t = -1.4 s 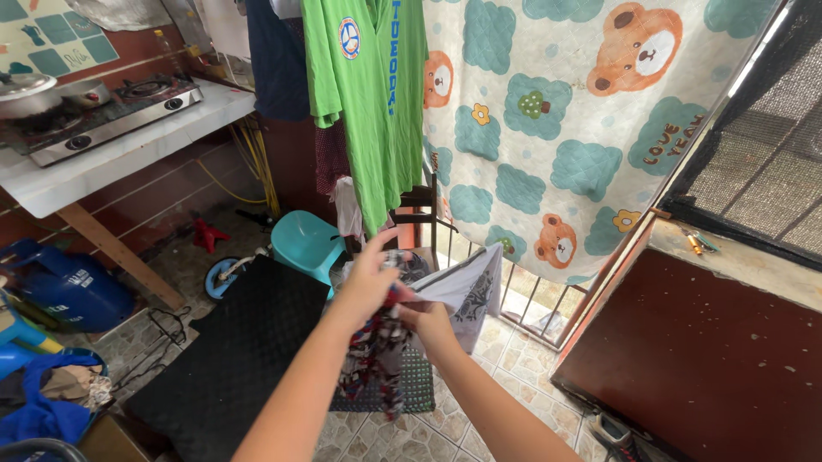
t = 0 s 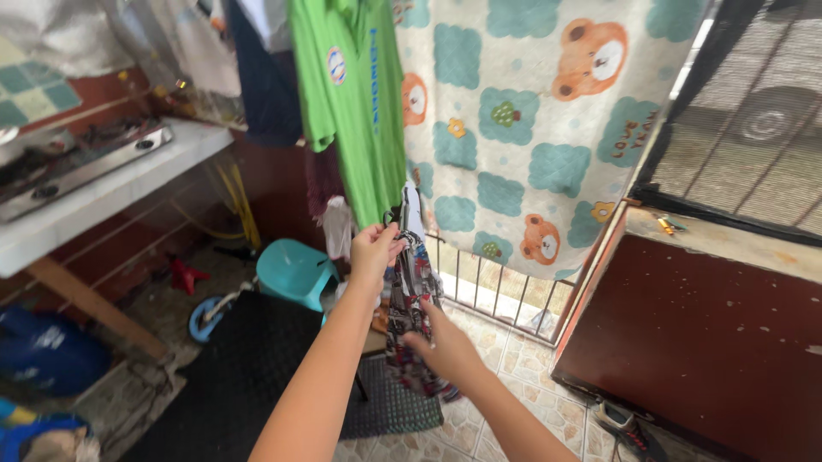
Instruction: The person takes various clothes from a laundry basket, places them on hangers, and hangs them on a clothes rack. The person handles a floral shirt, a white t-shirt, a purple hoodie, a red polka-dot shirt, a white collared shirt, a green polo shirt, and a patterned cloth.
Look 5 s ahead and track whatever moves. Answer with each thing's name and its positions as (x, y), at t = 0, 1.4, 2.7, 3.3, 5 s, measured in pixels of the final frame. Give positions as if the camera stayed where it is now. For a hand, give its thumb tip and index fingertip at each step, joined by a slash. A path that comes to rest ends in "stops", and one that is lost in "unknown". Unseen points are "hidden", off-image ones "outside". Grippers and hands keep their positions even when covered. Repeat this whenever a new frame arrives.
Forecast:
red, black and white patterned cloth: (414, 314) (400, 45) hidden hidden (380, 36)
green polo shirt: hidden hidden outside outside (190, 387)
left hand: (392, 226)/(393, 232) (339, 171)/(319, 147) outside outside outside/(45, 450)
right hand: (406, 337)/(423, 305) outside outside outside (245, 286)/(254, 287)

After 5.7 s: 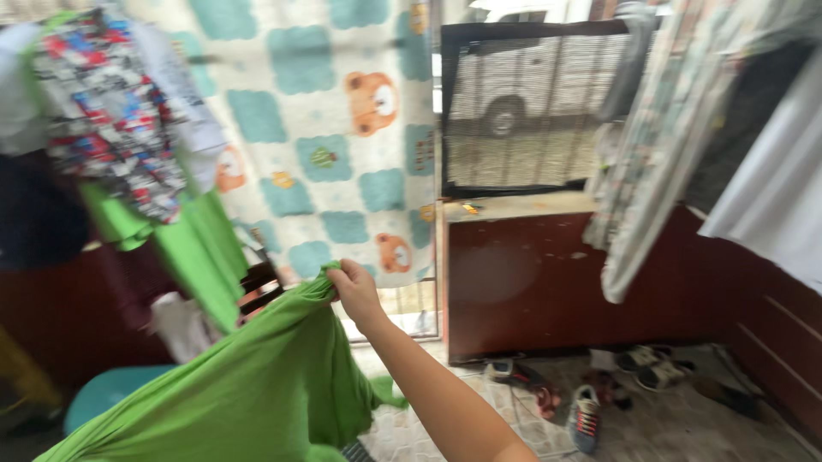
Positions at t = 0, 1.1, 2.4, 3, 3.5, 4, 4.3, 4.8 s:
green polo shirt: (238, 391) (421, 332) (602, 166) (605, 130) (642, 127) (634, 139) (628, 147) (587, 203)
black clothes hanger: hidden hidden hidden hidden outside outside outside (811, 65)
grey-green floral garment: (661, 128) (661, 128) outside outside outside outside outside (660, 196)
left hand: (205, 402)/(199, 386) (351, 331)/(355, 319) (673, 73)/(651, 32) (677, 27)/outside (697, 40)/outside (700, 53)/outside (710, 52)/(732, 4) (644, 150)/(665, 114)
right hand: (327, 274)/(321, 278) (480, 249)/(468, 245) (685, 25)/outside outside outside outside outside outside

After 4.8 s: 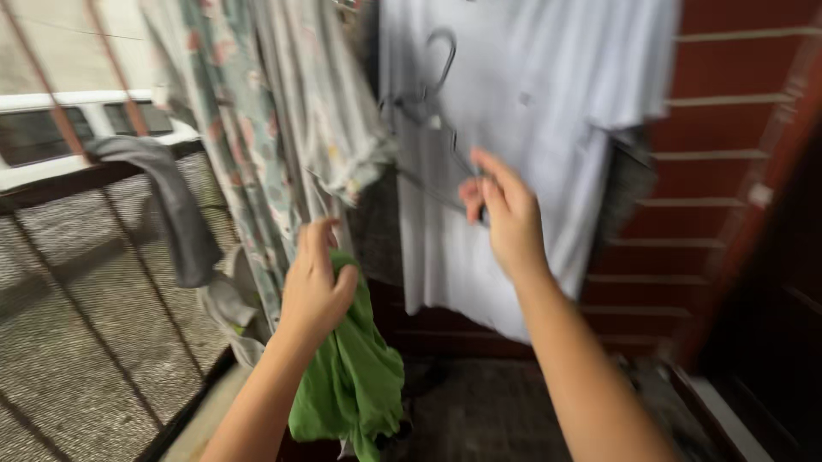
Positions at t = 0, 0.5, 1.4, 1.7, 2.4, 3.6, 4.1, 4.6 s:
green polo shirt: (347, 372) outside outside outside outside hidden hidden hidden
black clothes hanger: (430, 135) (607, 303) outside outside outside hidden hidden hidden
left hand: (344, 269)/(334, 223) (604, 393)/(598, 339) outside outside outside outside unknown
right hand: (487, 182)/(474, 156) (638, 374)/(640, 363) outside outside outside unknown

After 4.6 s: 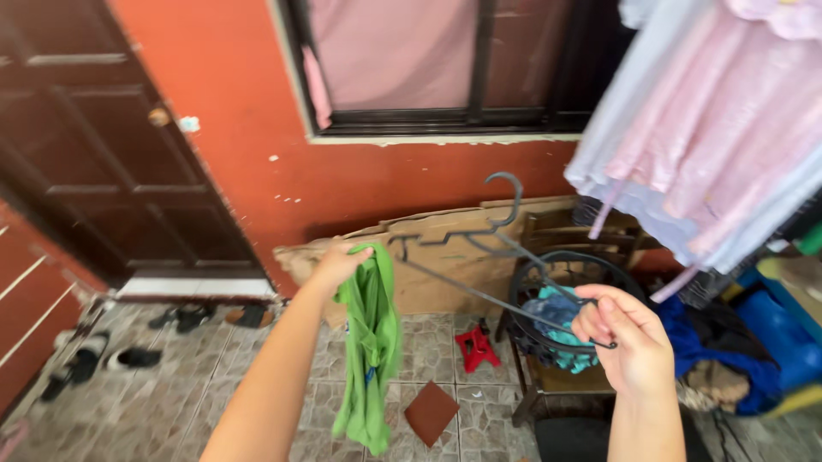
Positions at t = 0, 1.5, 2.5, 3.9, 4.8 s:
green polo shirt: (369, 344) (486, 278) (582, 372) outside outside
black clothes hanger: (495, 263) (563, 234) (690, 314) outside outside
left hand: (371, 251)/(370, 251) (509, 192)/(509, 183) (642, 266)/(656, 257) (769, 273)/(785, 279) outside
right hand: (606, 301)/(579, 292) (642, 253)/(636, 260) (776, 363)/(783, 367) outside unknown

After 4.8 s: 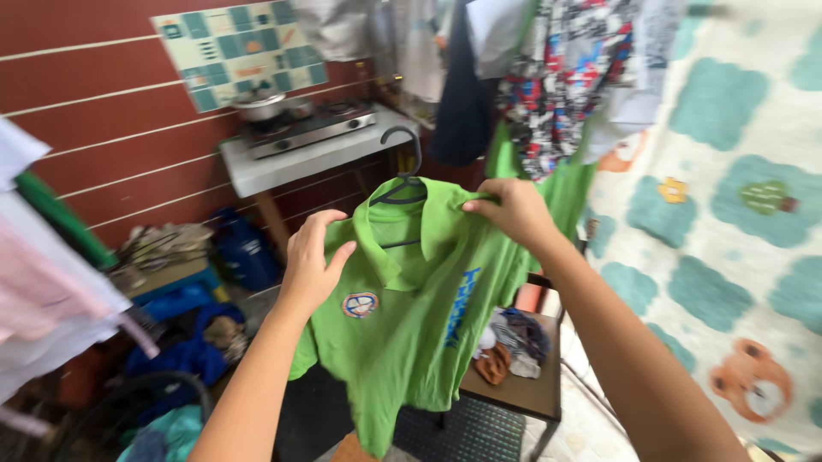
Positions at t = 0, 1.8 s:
green polo shirt: (405, 302) (548, 154)
left hand: (351, 242)/(347, 220) (430, 201)/(417, 155)
right hand: (467, 208)/(480, 198) (532, 61)/(557, 11)

